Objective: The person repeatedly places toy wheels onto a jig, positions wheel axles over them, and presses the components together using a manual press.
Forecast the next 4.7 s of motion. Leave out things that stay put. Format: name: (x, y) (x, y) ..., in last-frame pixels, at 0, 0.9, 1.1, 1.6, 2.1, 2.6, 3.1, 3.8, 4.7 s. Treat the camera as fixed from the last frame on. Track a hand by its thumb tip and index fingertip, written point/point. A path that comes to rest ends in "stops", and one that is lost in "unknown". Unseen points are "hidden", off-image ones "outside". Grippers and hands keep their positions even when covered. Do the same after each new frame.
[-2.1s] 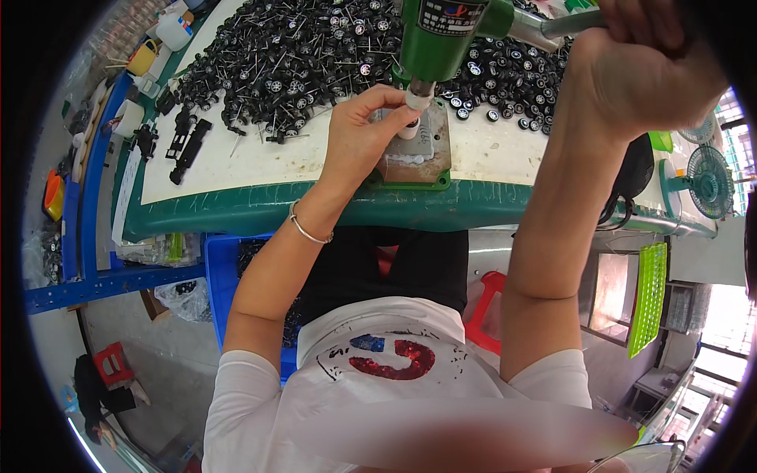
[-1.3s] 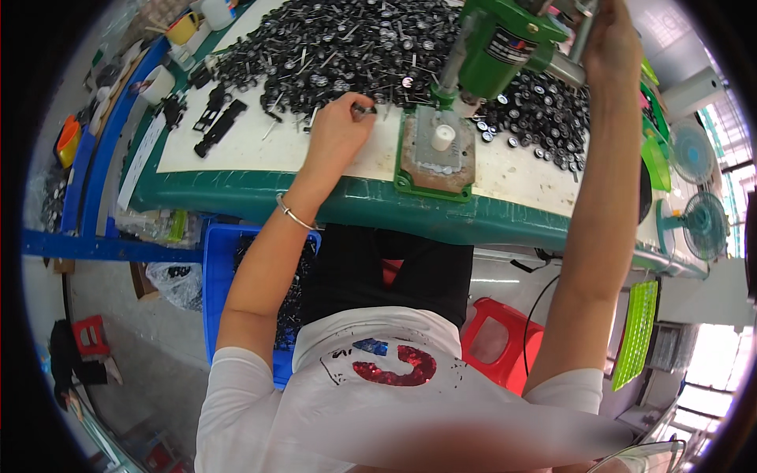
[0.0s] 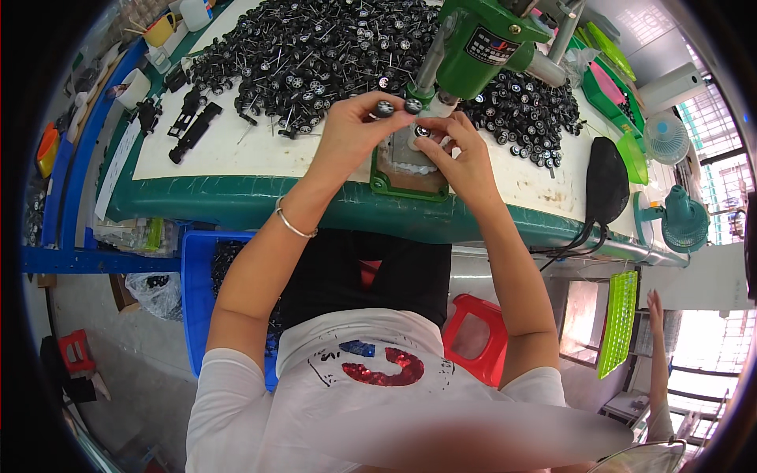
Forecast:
metal press lever: (568, 30) (563, 35) (565, 40) (589, 68) (576, 44) (566, 26) stops
metal axle with black wheel: (383, 110) (409, 110) (407, 110) (409, 116) (406, 111) (262, 143) (332, 108) (327, 135) (327, 143)
metal axle with black wheel: (413, 106) (434, 120) (431, 120) (433, 126) (432, 118) (273, 126) (353, 95) (343, 132) (367, 128)
black toy wheel: (422, 131) (425, 134) (425, 134) (425, 134) (427, 131) (390, 147) (360, 162) hidden hidden
black toy wheel: hidden hidden hidden hidden hidden hidden hidden (461, 132) (420, 132)
left hand: (407, 117)/(405, 110) (436, 120)/(436, 113) (435, 121)/(433, 113) (434, 127)/(434, 118) (430, 115)/(430, 113) (292, 128)/(290, 131) (355, 106)/(357, 96) (360, 137)/(360, 133) (373, 136)/(379, 129)
right hand: (420, 143)/(421, 125) outside outside (682, 98)/(662, 74) outside (599, 32)/(577, 20) (486, 136)/(481, 135) (462, 138)/(466, 131) (425, 127)/(425, 124)

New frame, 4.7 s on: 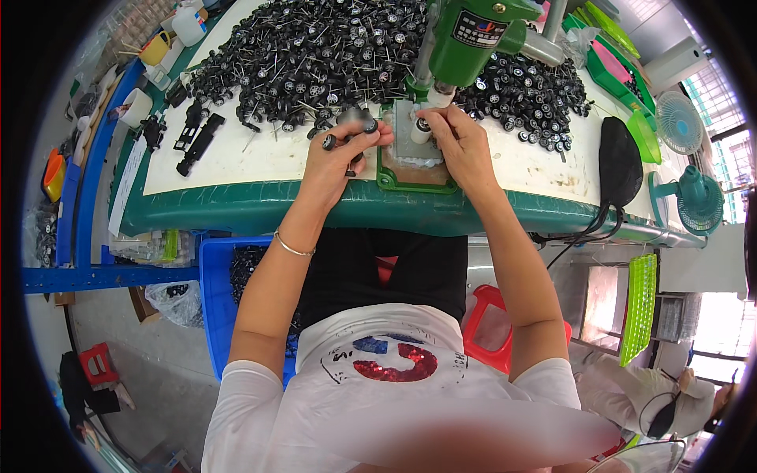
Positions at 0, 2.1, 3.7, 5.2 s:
metal press lever: (556, 14) (565, 36) hidden (563, 10)
metal axle with black wheel: (330, 143) (403, 105) hidden (265, 157)
metal axle with black wheel: (369, 125) (432, 115) hidden (269, 144)
metal axle with black wheel: hidden hidden (318, 121) (295, 138)
left hand: (375, 133)/(382, 125) (430, 116)/(433, 109) (329, 131)/(312, 127) (299, 147)/(298, 143)

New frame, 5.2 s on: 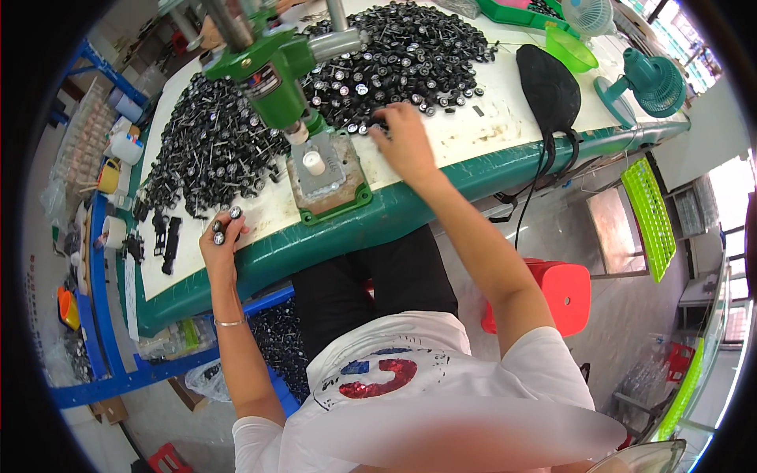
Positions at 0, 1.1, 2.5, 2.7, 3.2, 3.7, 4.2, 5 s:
metal press lever: (336, 12) (336, 12) (336, 12) (336, 12) outside outside (393, 6) (419, 4)
metal axle with black wheel: (219, 238) (254, 199) (288, 171) (298, 163) (296, 157) (282, 158) (286, 164) (290, 168)
metal axle with black wheel: (218, 226) (255, 184) (288, 157) (297, 150) (302, 145) (291, 147) (294, 150) (298, 156)
metal axle with black wheel: (235, 213) (275, 168) (309, 144) (319, 140) (314, 144) (310, 147) (314, 148) (318, 151)
black toy wheel: (377, 123) (383, 142) (306, 160) stops
left hand: (241, 219)/(239, 215) (280, 177)/(280, 170) (307, 155)/(304, 150) (322, 151)/(316, 145) (324, 147)/(315, 136) (314, 148)/(310, 137) (318, 149)/(313, 143) (320, 156)/(315, 147)
right hand: (375, 131)/(382, 116) (387, 154)/(387, 141) (323, 164)/(318, 144) (343, 148)/(336, 118) outside unknown

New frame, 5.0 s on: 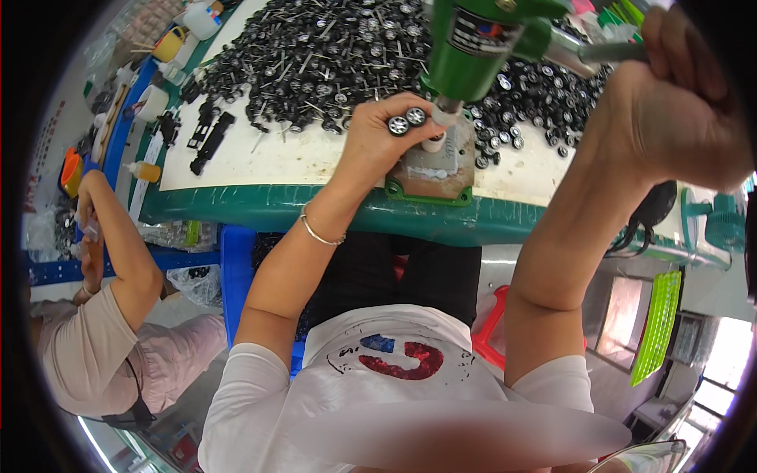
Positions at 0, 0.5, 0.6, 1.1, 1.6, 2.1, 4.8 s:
metal press lever: (621, 52) (593, 6) outside (582, 9) (577, 19) (577, 19) hidden
metal axle with black wheel: (399, 125) (400, 121) (372, 117) hidden hidden hidden hidden
metal axle with black wheel: (415, 117) (416, 111) (386, 108) hidden hidden hidden hidden
metal axle with black wheel: (440, 124) (420, 101) (416, 97) hidden hidden hidden hidden
metal axle with black wheel: hidden hidden hidden hidden (374, 115) (384, 112) (440, 120)
black toy wheel: hidden hidden hidden hidden (505, 157) (448, 126) (436, 137)
left hand: (440, 131)/(438, 118) (436, 118)/(435, 106) (411, 112)/(409, 102) (252, 256)/(248, 229) (372, 130)/(373, 115) (383, 125)/(376, 125) (443, 123)/(446, 112)

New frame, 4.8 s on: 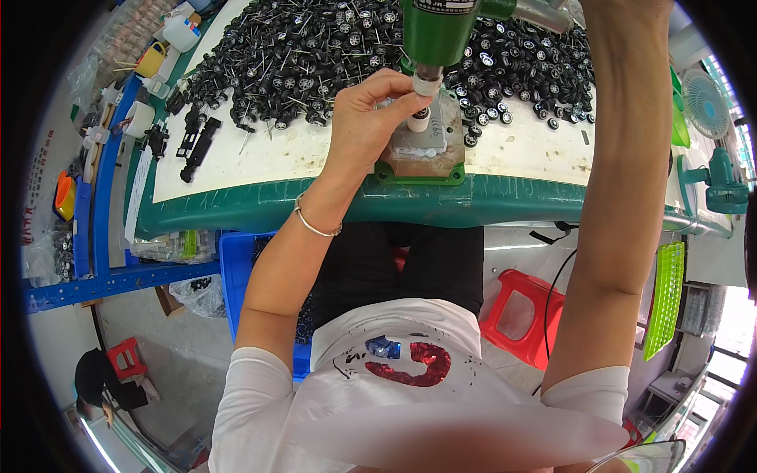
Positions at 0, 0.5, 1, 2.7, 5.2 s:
metal press lever: hidden (584, 3) outside outside outside
metal axle with black wheel: (423, 99) (424, 107) (347, 83) (375, 103) (399, 110)
metal axle with black wheel: hidden hidden hidden (420, 90) (435, 104)
black toy wheel: (420, 112) (420, 112) (365, 97) hidden hidden
left hand: (427, 101)/(428, 90) (427, 107)/(426, 98) (354, 84)/(354, 63) (412, 101)/(413, 88) (430, 108)/(433, 95)

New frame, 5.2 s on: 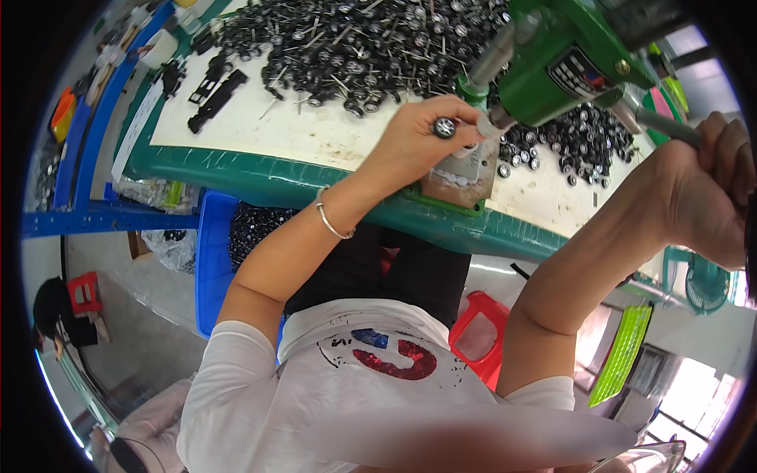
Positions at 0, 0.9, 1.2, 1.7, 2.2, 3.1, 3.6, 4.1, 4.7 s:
metal press lever: (672, 128) (659, 58) (633, 68) (633, 68) (633, 68) (633, 68) (653, 60) (665, 94) (672, 109)
metal axle with black wheel: (444, 128) (398, 102) (385, 95) (368, 112) (370, 124) (428, 115) (444, 110) (440, 114) (443, 119)
metal axle with black wheel: (480, 134) (416, 101) (398, 94) (390, 99) (388, 112) (447, 111) (463, 109) stops
metal axle with black wheel: hidden (395, 96) (417, 99) (416, 108) (411, 114) (477, 119) (486, 124) stops
black toy wheel: hidden hidden (500, 163) (501, 155) (500, 155) (467, 139) (467, 139) (467, 139) hidden
left hand: (475, 136)/(481, 125) (393, 99)/(396, 87) (408, 105)/(408, 94) (414, 118)/(409, 111) (413, 122)/(415, 119) (472, 131)/(471, 118) (486, 127)/(485, 115) (482, 131)/(482, 117) (484, 132)/(485, 116)

